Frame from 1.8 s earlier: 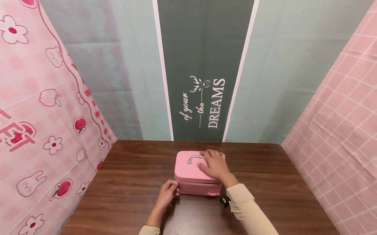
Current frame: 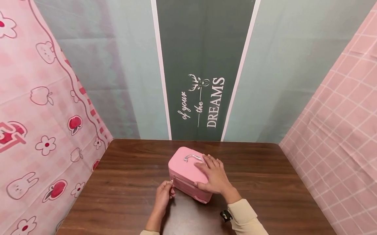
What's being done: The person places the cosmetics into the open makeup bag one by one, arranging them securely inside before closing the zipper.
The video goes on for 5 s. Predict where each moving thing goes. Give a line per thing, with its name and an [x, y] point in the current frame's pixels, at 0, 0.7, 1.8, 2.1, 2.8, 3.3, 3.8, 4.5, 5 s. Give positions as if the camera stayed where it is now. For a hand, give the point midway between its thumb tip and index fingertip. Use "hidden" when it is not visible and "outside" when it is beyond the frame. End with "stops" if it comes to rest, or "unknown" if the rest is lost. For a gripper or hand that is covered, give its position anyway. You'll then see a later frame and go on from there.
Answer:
right hand: [199, 175] [192, 174] [197, 170] [197, 168] [197, 166] [190, 166] [191, 165] [195, 164] [191, 166]

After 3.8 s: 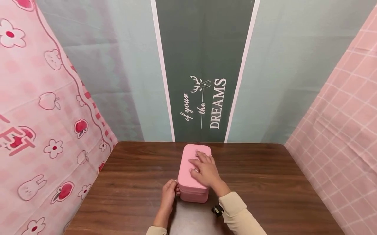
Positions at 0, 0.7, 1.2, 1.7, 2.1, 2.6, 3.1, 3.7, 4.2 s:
pink makeup case with silver handle: [195, 173] [197, 174] [197, 174] [197, 173] [199, 174] [204, 174] stops
right hand: [194, 166] [198, 165] [194, 167] [193, 168] [196, 165] [201, 163] [201, 167] [200, 165] [201, 163]

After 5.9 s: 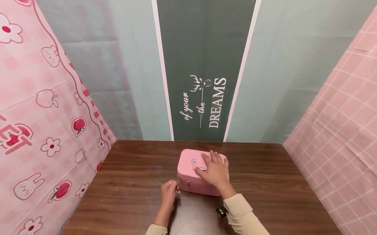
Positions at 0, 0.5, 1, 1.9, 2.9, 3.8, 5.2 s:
right hand: [203, 162] [202, 162] [203, 166] [203, 166] [203, 167] [203, 167] [209, 170]

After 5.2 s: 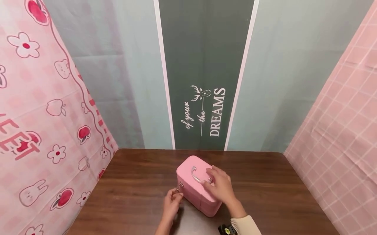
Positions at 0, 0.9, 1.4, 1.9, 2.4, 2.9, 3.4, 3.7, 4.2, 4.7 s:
left hand: [184, 193] [186, 177] [186, 175] [187, 168] [188, 169] [190, 191] [193, 192] [189, 191] [181, 178] [181, 178]
right hand: [209, 177] [227, 178] [223, 180] [216, 187] [215, 189] [217, 171] [216, 168] [218, 172] [222, 184] [224, 186]

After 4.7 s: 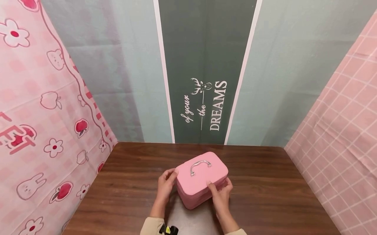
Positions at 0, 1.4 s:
right hand: [224, 181] [229, 171]

